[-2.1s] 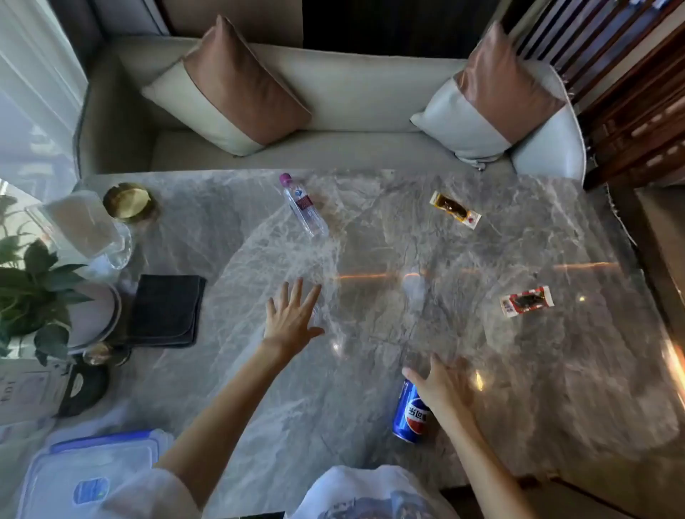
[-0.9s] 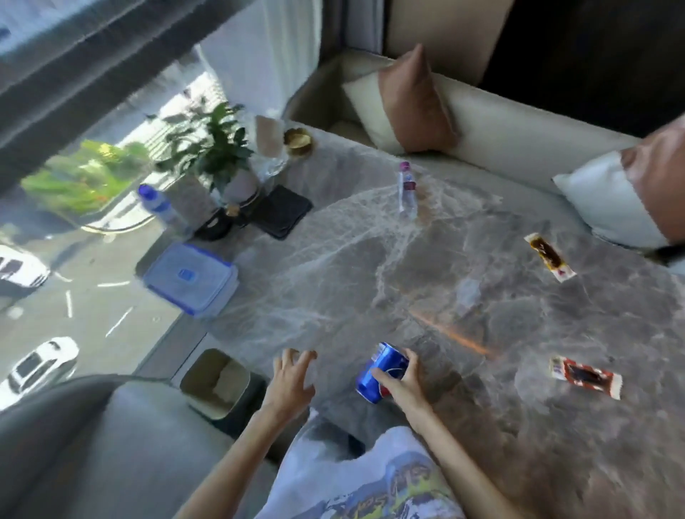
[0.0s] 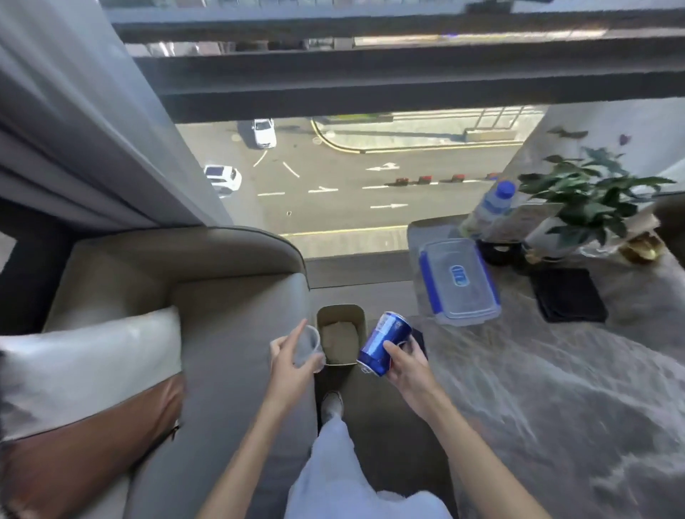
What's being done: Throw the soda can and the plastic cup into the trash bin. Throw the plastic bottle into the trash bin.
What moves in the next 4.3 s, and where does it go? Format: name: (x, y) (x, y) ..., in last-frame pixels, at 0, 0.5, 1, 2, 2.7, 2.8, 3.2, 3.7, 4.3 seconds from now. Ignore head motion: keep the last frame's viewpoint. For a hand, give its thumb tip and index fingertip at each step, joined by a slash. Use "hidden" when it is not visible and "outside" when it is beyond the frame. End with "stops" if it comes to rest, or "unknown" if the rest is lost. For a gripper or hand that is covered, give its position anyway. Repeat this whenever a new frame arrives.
blue Pepsi soda can: (383, 344) (357, 326) (352, 337) (333, 315) hidden hidden hidden hidden hidden
clear plastic cup: (308, 348) (322, 327) (333, 333) (320, 310) hidden hidden hidden hidden hidden
left hand: (319, 358)/(308, 322) (326, 325)/(313, 320) (337, 331)/(323, 326) (330, 329)/(330, 320) (467, 372)/(456, 346) (537, 421)/(523, 391) outside outside outside
right hand: (381, 346)/(390, 331) (352, 329)/(366, 323) (346, 338)/(361, 330) (343, 320)/(352, 310) (493, 405)/(506, 386) (577, 471)/(584, 453) outside outside outside

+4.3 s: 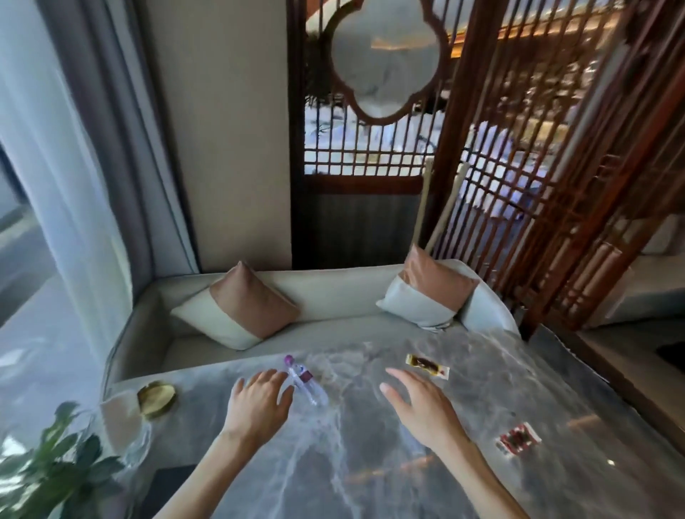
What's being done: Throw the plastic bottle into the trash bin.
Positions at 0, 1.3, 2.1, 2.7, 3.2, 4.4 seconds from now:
clear plastic bottle with purple cap: (305, 381) (304, 383) (296, 477) outside outside hidden
left hand: (290, 387)/(288, 374) (295, 387)/(299, 368) (235, 465)/(258, 500) outside outside unknown
right hand: (385, 383)/(387, 366) (309, 400)/(314, 377) (329, 445)/(327, 442) (336, 503)/(336, 497) outside unknown

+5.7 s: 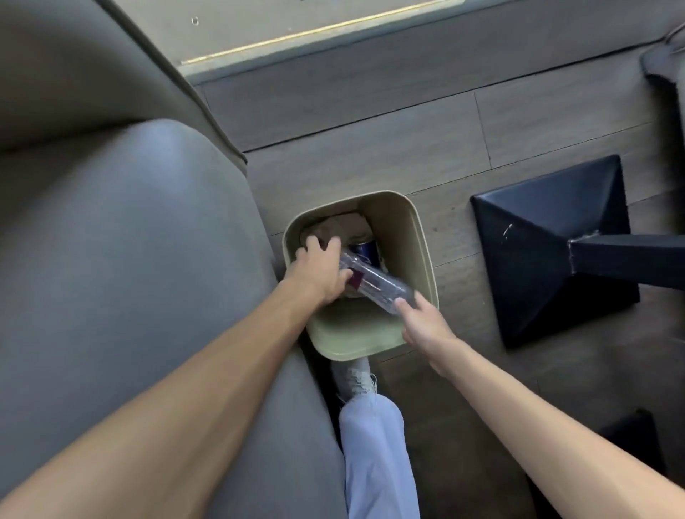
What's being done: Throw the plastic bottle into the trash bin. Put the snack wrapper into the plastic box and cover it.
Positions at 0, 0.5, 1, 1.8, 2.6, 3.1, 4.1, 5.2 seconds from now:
clear plastic bottle with purple cap: (367, 279) (407, 327) hidden hidden hidden hidden hidden hidden
left hand: (349, 269)/(334, 240) (388, 365)/(355, 320) unknown
right hand: (398, 298)/(409, 288) (495, 374)/(483, 323) unknown

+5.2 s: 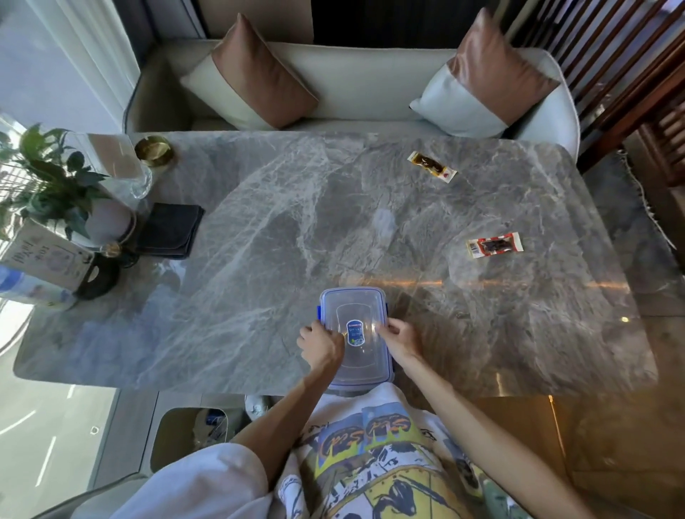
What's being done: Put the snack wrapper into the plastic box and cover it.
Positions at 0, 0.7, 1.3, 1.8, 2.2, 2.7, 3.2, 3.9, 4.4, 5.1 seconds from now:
clear plastic box with blue clips: (355, 339) (357, 341) (325, 321) (318, 324) (318, 322) stops
clear plastic lid with blue label: (355, 333) (466, 344) (406, 329) (389, 327) stops
red snack wrapper: (495, 245) (495, 245) (495, 245) (495, 245) (495, 245) (495, 245) (495, 245) (488, 249) (483, 254) (428, 171)
left hand: (328, 337)/(324, 331) (333, 304)/(339, 288) (284, 340)/(283, 332) (282, 340)/(271, 331) (280, 344)/(274, 326) (289, 339)/(283, 306) (338, 259)/(334, 237) (488, 224)/(480, 220) (480, 246)/(478, 236) (428, 148)/(421, 147)
right hand: (376, 325)/(379, 326) (492, 358)/(489, 348) (426, 330)/(436, 321) (410, 327)/(429, 314) (391, 354)/(416, 334) (380, 379)/(387, 345) (456, 297)/(457, 281) (514, 235)/(504, 227) (508, 240)/(508, 234) (449, 165)/(450, 165)

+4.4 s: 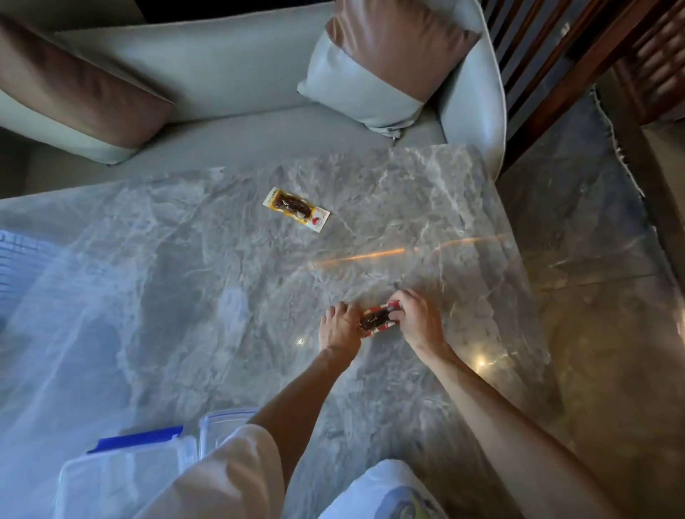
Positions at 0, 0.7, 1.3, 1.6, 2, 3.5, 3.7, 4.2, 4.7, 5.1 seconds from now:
red snack wrapper: (376, 319) (297, 209) (301, 226) (339, 262) (366, 359) (164, 463) (171, 465) (176, 465) (177, 460) (179, 458)
yellow snack wrapper: (296, 209) (295, 221) (294, 232) (331, 252) hidden (115, 492) (122, 494) (118, 493) stops
left hand: (356, 328)/(355, 311) (279, 191)/(273, 189) (279, 216)/(274, 208) (318, 265)/(316, 263) (338, 364)/(348, 353) (91, 516)/outside outside outside/(96, 509) outside/(94, 506) outside/(89, 507)
right hand: (391, 316)/(391, 307) (311, 212)/(315, 210) (320, 222)/(329, 215) (359, 257)/(359, 249) (389, 363)/(377, 345) (143, 490)/(170, 475) (145, 496)/(176, 481) (149, 494)/(183, 459) (149, 495)/(180, 450) (147, 497)/(177, 452)

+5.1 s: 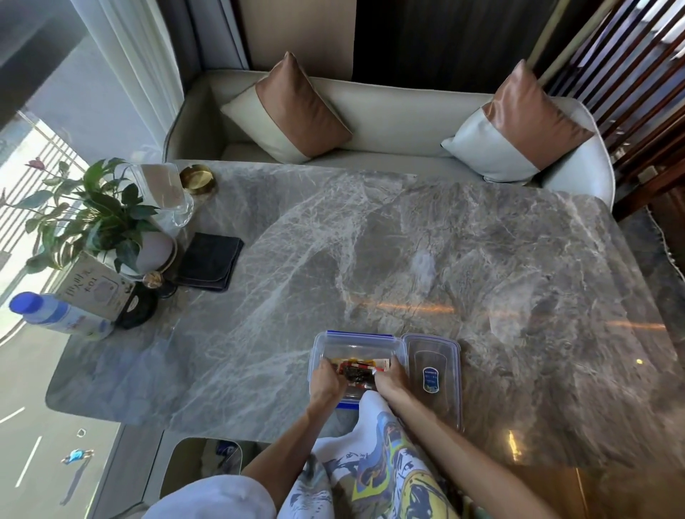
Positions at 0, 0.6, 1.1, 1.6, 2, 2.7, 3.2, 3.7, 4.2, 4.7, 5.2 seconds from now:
clear plastic lid with blue label: (431, 381) (431, 381) (424, 382) (439, 372) (367, 349) (358, 365) (357, 367) (358, 367) (359, 373) (360, 374) (360, 367)
left hand: (336, 377)/(333, 370) (339, 364)/(343, 354) (429, 334)/(430, 326) (429, 332)/(429, 318) (330, 354)/(323, 338) (313, 378)/(306, 367) (317, 384)/(307, 368) (320, 370)/(308, 333) (357, 345)/(353, 327) (358, 343)/(356, 328) (347, 387)/(342, 354)
right hand: (380, 372)/(393, 351) (412, 368)/(403, 367) (451, 428)/(457, 440) (468, 415)/(460, 421) (411, 373)/(422, 368) (404, 380)/(408, 371) (402, 382)/(408, 373) (391, 363)/(402, 333) (366, 390)/(364, 343) stops

